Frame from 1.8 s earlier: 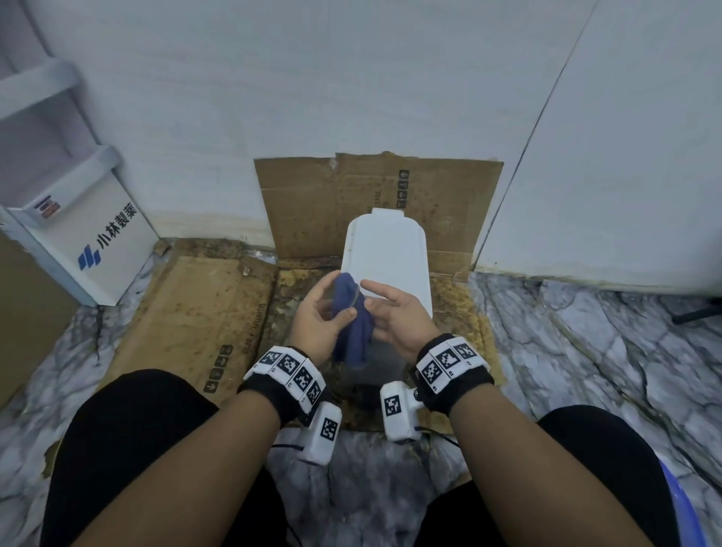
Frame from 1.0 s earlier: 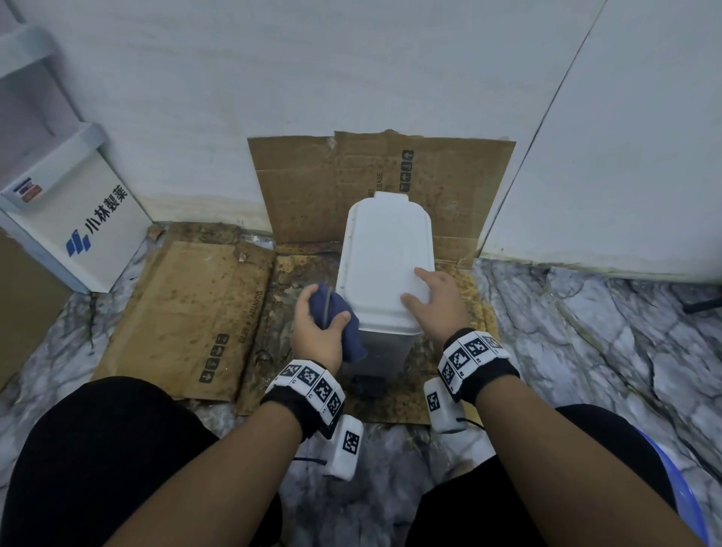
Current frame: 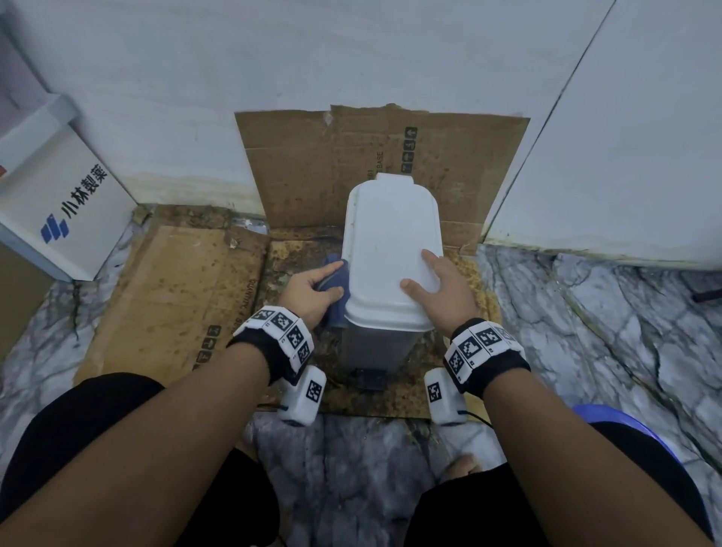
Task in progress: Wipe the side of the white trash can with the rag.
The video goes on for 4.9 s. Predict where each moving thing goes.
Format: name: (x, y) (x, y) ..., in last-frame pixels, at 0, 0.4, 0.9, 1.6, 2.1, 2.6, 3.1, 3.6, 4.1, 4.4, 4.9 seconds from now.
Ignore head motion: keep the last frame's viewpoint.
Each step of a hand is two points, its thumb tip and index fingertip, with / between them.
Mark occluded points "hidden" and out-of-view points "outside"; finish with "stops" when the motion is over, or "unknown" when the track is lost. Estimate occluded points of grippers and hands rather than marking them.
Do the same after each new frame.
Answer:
blue rag: (335, 288) (339, 262) (350, 315) (334, 281) (343, 310) (338, 258) (347, 200) (359, 181) (346, 207) (342, 234) (334, 287)
white lidded trash can: (387, 276) (387, 276) (387, 275) (388, 278) (388, 277) (387, 270) (387, 258) (385, 255) (384, 261) (385, 266) (383, 269)
left hand: (340, 288)/(339, 261) (343, 261)/(341, 239) (356, 311)/(327, 289) (340, 279)/(327, 256) (350, 313)/(331, 285) (343, 257)/(338, 234) (351, 201)/(355, 182) (355, 188)/(368, 174) (350, 212)/(349, 191) (345, 242)/(345, 217) (340, 292)/(340, 266)
right hand: (404, 276)/(426, 251) (405, 278)/(426, 251) (404, 280)/(425, 252) (404, 280)/(425, 252) (403, 281)/(423, 253) (411, 256)/(424, 244) stops

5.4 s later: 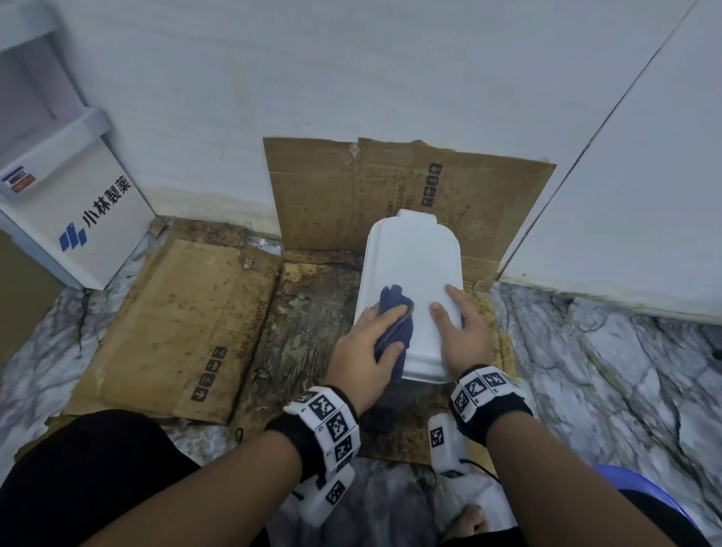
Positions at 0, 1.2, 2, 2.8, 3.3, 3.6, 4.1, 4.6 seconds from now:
blue rag: (396, 321) (390, 227) (446, 317) (430, 259) (427, 249) (428, 297) (415, 360) (401, 347)
white lidded trash can: (410, 305) (414, 305) (456, 312) (456, 315) (455, 313) (456, 312) (439, 311) (444, 315)
left hand: (400, 341)/(407, 302) (393, 228)/(396, 205) (456, 319)/(445, 286) (437, 247)/(431, 229) (434, 243)/(430, 222) (435, 297)/(430, 268) (424, 369)/(413, 330) (403, 353)/(394, 320)
right hand: (437, 303)/(446, 287) (461, 307)/(455, 287) (532, 324)/(519, 299) (515, 309)/(513, 294) (518, 309)/(516, 294) (516, 309)/(513, 293) (501, 308)/(488, 295) (464, 294)/(496, 295)

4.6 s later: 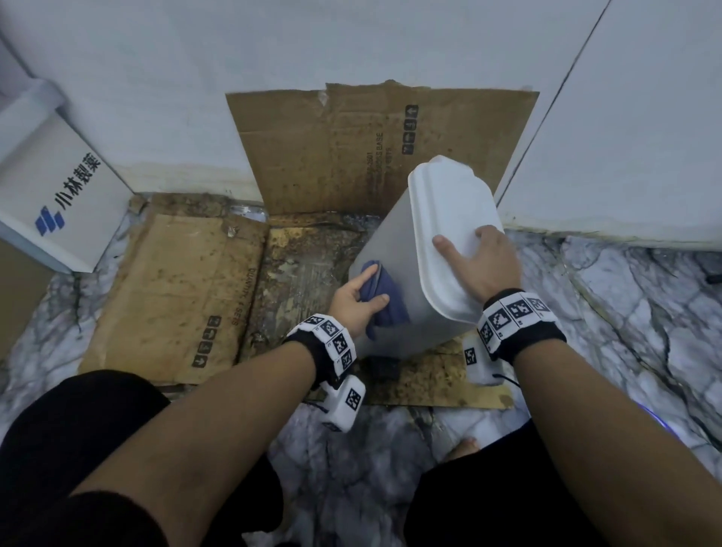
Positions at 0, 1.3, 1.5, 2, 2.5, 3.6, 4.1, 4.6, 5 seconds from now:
blue rag: (384, 295) (401, 295) (382, 307) (358, 322) (380, 264) (357, 292) (349, 288) (418, 201) (378, 246)
white lidded trash can: (423, 259) (427, 253) (428, 251) (427, 249) (429, 250) (426, 245) (427, 245) (438, 245) (428, 246)
left hand: (385, 301)/(375, 270) (405, 298)/(397, 272) (385, 309)/(378, 288) (361, 324)/(355, 310) (380, 263)/(374, 243) (362, 297)/(353, 283) (356, 289)/(345, 281) (426, 209)/(416, 188) (385, 253)/(374, 237)
right hand: (439, 235)/(475, 234) (460, 241)/(479, 225) (463, 242)/(482, 225) (462, 241)/(480, 224) (459, 238)/(478, 222) (454, 239)/(461, 210) (459, 238)/(465, 210) stops

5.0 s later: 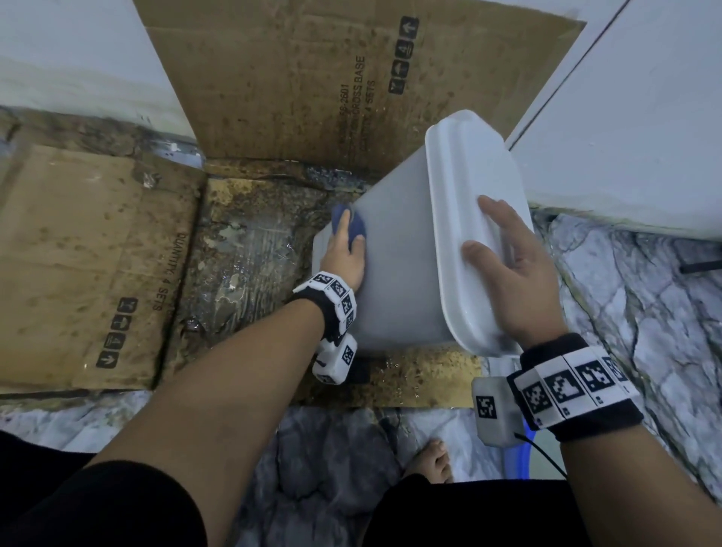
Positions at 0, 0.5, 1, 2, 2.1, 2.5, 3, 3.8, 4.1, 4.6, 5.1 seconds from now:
blue rag: (350, 223) (315, 256) (410, 145) (314, 247) (312, 262) (303, 292) (291, 321) (302, 347) (315, 309) (327, 235) (336, 214)
white lidded trash can: (423, 245) (417, 245) (427, 245) (408, 243) (409, 243) (406, 254) (362, 280) (360, 288) (355, 248) (361, 204) (366, 198)
left hand: (359, 234)/(346, 210) (316, 258)/(306, 248) (416, 162)/(415, 129) (313, 248)/(311, 241) (311, 262)/(310, 256) (307, 289)/(309, 282) (308, 355)/(293, 293) (301, 353)/(271, 300) (312, 310)/(263, 263) (327, 240)/(280, 202) (340, 198)/(272, 165)
right hand: (471, 240)/(484, 199) (467, 241)/(479, 198) (468, 240)/(480, 197) (464, 240)/(474, 199) (466, 240)/(477, 198) (440, 238)/(458, 194) (321, 283)/(341, 219) (356, 301)/(352, 240) (342, 229)/(343, 175) (357, 154)/(356, 114) (356, 134)/(357, 98)

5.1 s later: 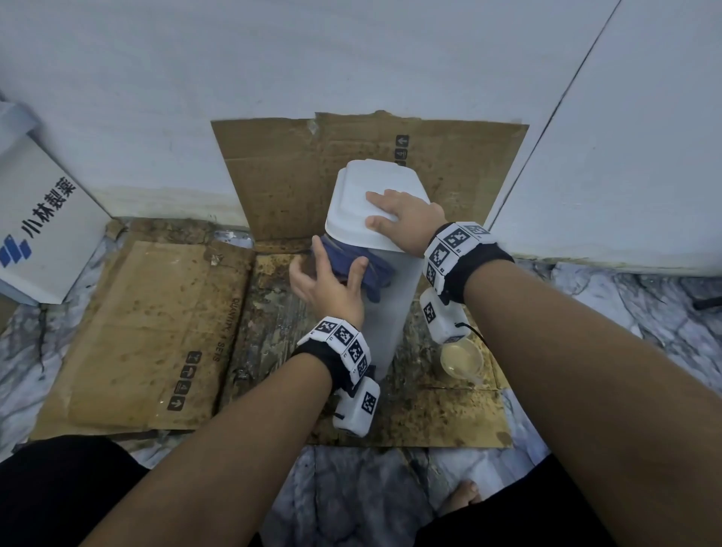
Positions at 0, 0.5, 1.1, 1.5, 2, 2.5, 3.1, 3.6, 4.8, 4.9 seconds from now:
blue rag: (358, 266) (363, 259) (360, 286) (347, 322) (343, 351) (367, 364) (352, 374) (343, 371) (330, 328) (354, 305)
left hand: (360, 254)/(314, 238) (387, 248)/(325, 229) (377, 278)/(327, 259) (367, 319)/(318, 302) (360, 347)/(326, 340) (384, 369)/(354, 349) (360, 378)/(339, 361) (347, 366)/(336, 365) (330, 320)/(306, 308) (359, 304)/(331, 287)
right hand: (368, 213)/(367, 192) (374, 211)/(374, 190) (382, 207)/(382, 187) (386, 202)/(386, 183) (373, 201)/(373, 182) (369, 206)/(369, 186) (372, 211)/(371, 190) stops

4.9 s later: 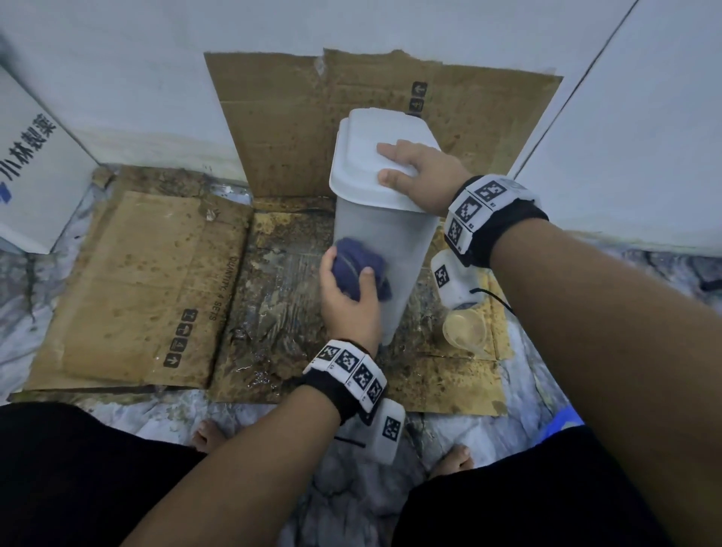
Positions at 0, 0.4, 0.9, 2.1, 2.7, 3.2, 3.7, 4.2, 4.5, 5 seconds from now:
blue rag: (360, 268) (397, 239) (385, 234) (363, 298) (340, 310) (310, 323) (262, 264) (350, 277) (403, 288) (449, 317)
white lidded trash can: (382, 222) (382, 218) (386, 215) (383, 214) (379, 213) (375, 229) (369, 269) (380, 288) (380, 288) (375, 277)
left hand: (366, 267)/(335, 248) (424, 245)/(365, 220) (434, 217)/(358, 217) (402, 296)/(341, 295) (353, 327)/(319, 301) (308, 341)/(288, 315) (284, 272)/(236, 244) (370, 310)/(350, 241) (419, 338)/(401, 256) (411, 305)/(411, 265)
right hand: (381, 169)/(381, 143) (391, 181)/(388, 152) (396, 180)/(390, 152) (397, 170)/(388, 145) (394, 171)/(385, 145) (390, 188)/(381, 159) (374, 273)/(361, 232) (376, 269)/(361, 258) (400, 282)/(394, 259) (463, 307)/(459, 287)

